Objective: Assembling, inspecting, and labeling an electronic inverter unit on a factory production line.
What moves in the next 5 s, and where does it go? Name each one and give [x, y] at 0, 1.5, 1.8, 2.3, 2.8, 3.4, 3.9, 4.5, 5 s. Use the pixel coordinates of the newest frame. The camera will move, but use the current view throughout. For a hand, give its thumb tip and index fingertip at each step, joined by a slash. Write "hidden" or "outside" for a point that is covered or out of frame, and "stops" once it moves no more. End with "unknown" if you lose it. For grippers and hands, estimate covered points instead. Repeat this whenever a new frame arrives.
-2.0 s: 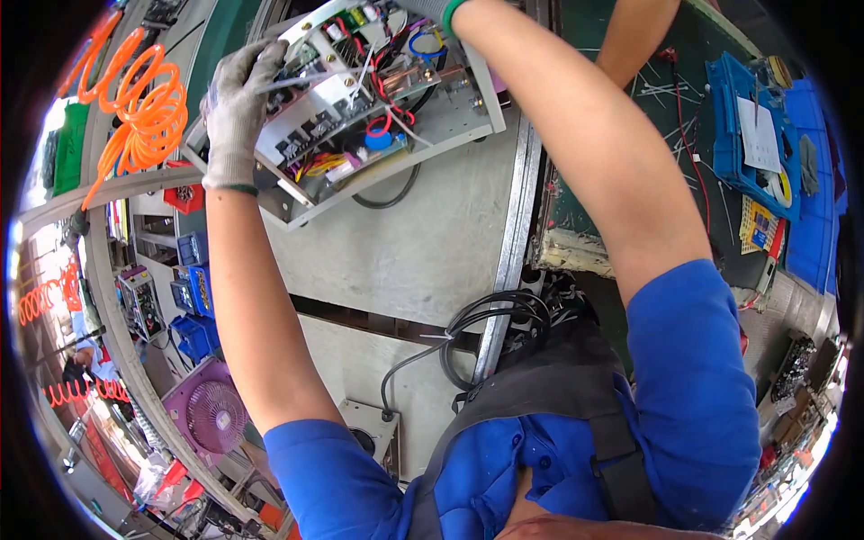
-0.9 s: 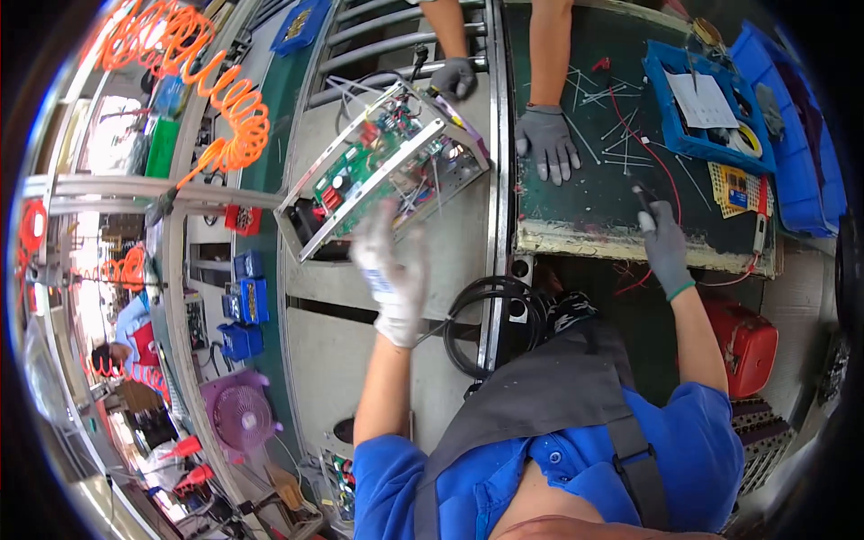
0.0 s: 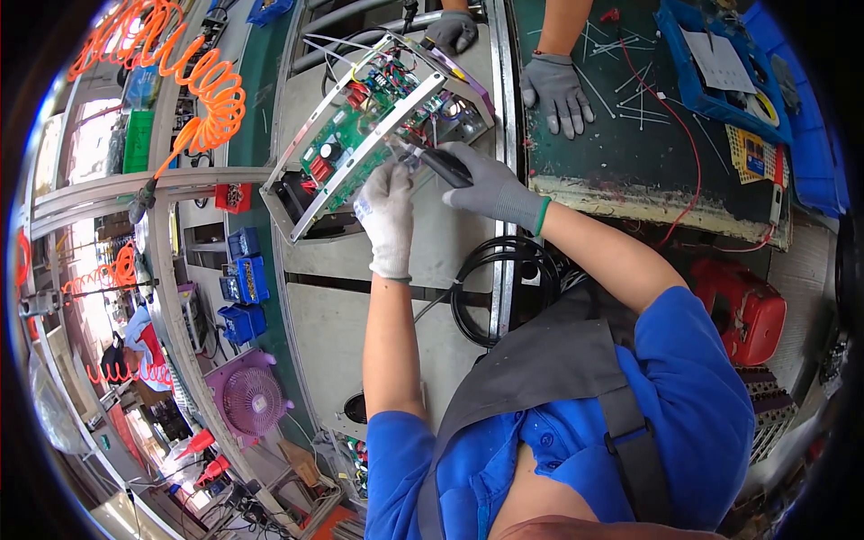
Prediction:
open inverter unit with green circuit board: [375, 135] [375, 135] [375, 135] [375, 135] [375, 135] [367, 69] [368, 84] [374, 94] [373, 90]
black-handled wire cutters: [436, 161] [423, 112] [420, 112] [425, 113] [648, 159] hidden hidden [622, 158] [622, 158]
left hand: [403, 167]/[401, 166] [407, 119]/[401, 113] [406, 116]/[400, 112] [409, 117]/[401, 114] [466, 179]/[462, 171] [429, 76]/[424, 82] [419, 73]/[417, 75] [411, 56]/[412, 64] [414, 63]/[412, 70]
right hand: [449, 201]/[444, 151] [426, 146]/[447, 106] [427, 153]/[444, 108] [428, 150]/[437, 114] [644, 180]/[654, 142] [440, 48]/[418, 21] [415, 61]/[404, 35] [415, 42]/[407, 28] [409, 50]/[410, 26]

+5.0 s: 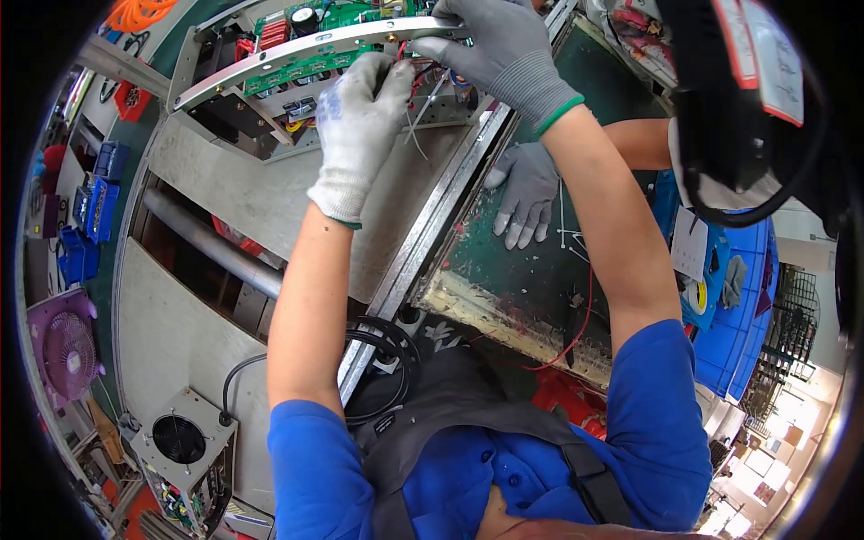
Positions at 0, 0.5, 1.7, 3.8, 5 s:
open inverter unit with green circuit board: [331, 70] [320, 69] [389, 7] stops
left hand: [407, 63]/[396, 69] [399, 48]/[405, 58] [236, 246]/[229, 233] [372, 72]/[364, 23] [348, 104]/[357, 88]
right hand: [416, 44]/[447, 17] [432, 53]/[442, 21] [473, 263]/[477, 232] [409, 68]/[411, 67] [394, 111]/[401, 106]

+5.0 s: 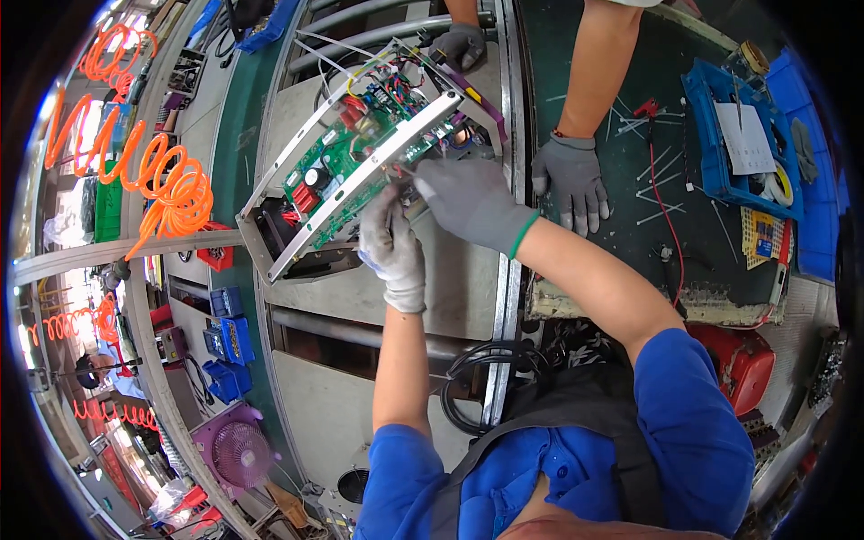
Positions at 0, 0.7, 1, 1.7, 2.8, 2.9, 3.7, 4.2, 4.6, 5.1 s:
open inverter unit with green circuit board: [367, 162] [367, 162] [367, 162] [367, 162] [366, 187] [364, 188] [371, 182] stops
left hand: [393, 203]/[390, 189] [398, 202]/[393, 193] [402, 204]/[394, 197] [394, 183]/[376, 190] [350, 248]/[336, 259] [358, 250]/[347, 264] [379, 244]/[345, 214] [511, 377]/[509, 361] [497, 421]/[489, 412] [483, 488]/[475, 478]
right hand: [428, 188]/[431, 180] [429, 186]/[423, 171] [426, 186]/[424, 177] [428, 236]/[421, 227] [405, 128]/[430, 74] [403, 123]/[414, 72] [509, 321]/[514, 313] [558, 295]/[569, 287] [536, 338]/[543, 328] [558, 354]/[565, 343]

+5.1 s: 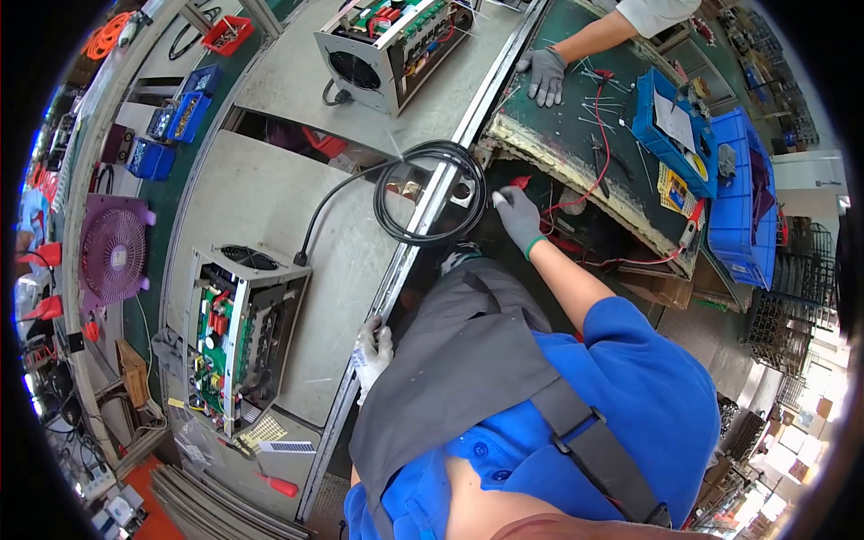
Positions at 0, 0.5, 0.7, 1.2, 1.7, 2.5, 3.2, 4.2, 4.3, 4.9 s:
black-handled wire cutters: [618, 163] [618, 163] [618, 163] [618, 163] [618, 163] [507, 210] [384, 268] [370, 263] [371, 258] [371, 280]
left hand: [383, 331]/[374, 319] [360, 362]/[346, 352] [255, 422]/[239, 408] [212, 461]/[199, 446] [184, 439]/[177, 410] [189, 453]/[184, 436] [200, 476]/[192, 465] [200, 348]/[182, 343] [203, 325]/[184, 319] [205, 324]/[188, 326]
right hand: [496, 197]/[502, 197] [367, 167]/[335, 169] [413, 112]/[308, 145] [388, 344]/[386, 313] [463, 235]/[469, 218] [628, 152]/[635, 153] [389, 280]/[392, 266] [379, 278]/[375, 256] [377, 272]/[374, 250] [382, 292]/[373, 264]

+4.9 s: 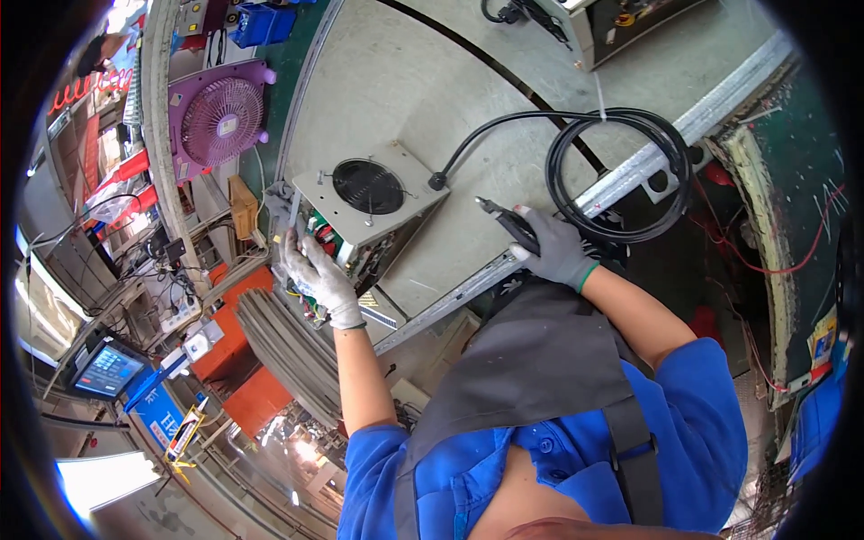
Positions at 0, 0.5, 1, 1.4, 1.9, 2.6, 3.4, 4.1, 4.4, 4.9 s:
open inverter unit with purple front and coiled cord: [362, 223] [362, 223] [362, 223] [362, 223] [362, 223] [362, 223] [362, 223] [354, 217] [339, 219] [325, 231]
black-handled wire cutters: [510, 224] [794, 266] hidden hidden hidden hidden hidden hidden hidden hidden
metal tweezers: hidden hidden [341, 314] [341, 314] [354, 307] [375, 295] [375, 291] [301, 113] [354, 140] [411, 190]
small black sticker: hidden hidden hidden hidden hidden [368, 298] [369, 298] [348, 218] [331, 140] [388, 207]
left hand: [308, 239]/[290, 233] [295, 241]/[275, 240] [428, 313]/[419, 303] [386, 332]/[377, 327] [349, 310]/[346, 304] [385, 310]/[370, 302] [386, 310]/[372, 301] [319, 304]/[316, 281] [275, 272]/[274, 261] [368, 254]/[356, 261]
right hand: [515, 247]/[520, 209] [779, 256]/[806, 254] [482, 274]/[471, 258] [359, 310]/[356, 301] [349, 313]/[337, 303] [368, 304]/[376, 295] [372, 301]/[381, 294] [325, 113]/[320, 109] [346, 166]/[351, 164] [412, 208]/[406, 199]

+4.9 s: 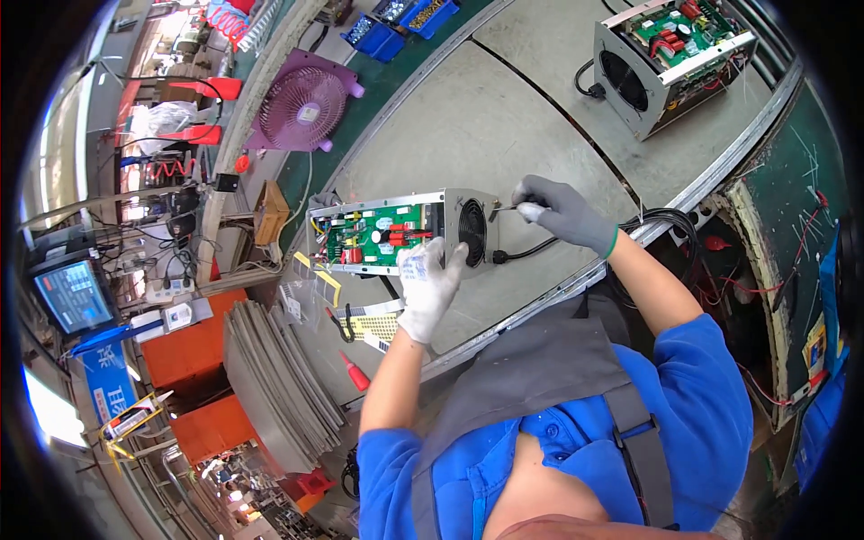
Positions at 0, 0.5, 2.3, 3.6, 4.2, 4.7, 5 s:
open inverter unit with purple front and coiled cord: [401, 235] [419, 271] [435, 235] [436, 259] stops
metal tweezers: [508, 208] [423, 259] hidden [403, 327] [420, 308] [413, 330] [394, 350]
small black sticker: [494, 212] [401, 279] hidden hidden hidden hidden hidden
left hand: [462, 252]/[446, 259] [432, 318]/[420, 327] [510, 203]/[500, 216] [405, 341]/[386, 326] [403, 340]/[381, 326] [344, 293]/[332, 280] [346, 295]/[343, 287]
right hand: [525, 212]/[518, 205] [440, 268]/[431, 257] [588, 185]/[579, 170] [401, 327]/[405, 320] [421, 312]/[427, 308] [411, 334]/[415, 327] [388, 353]/[388, 348]

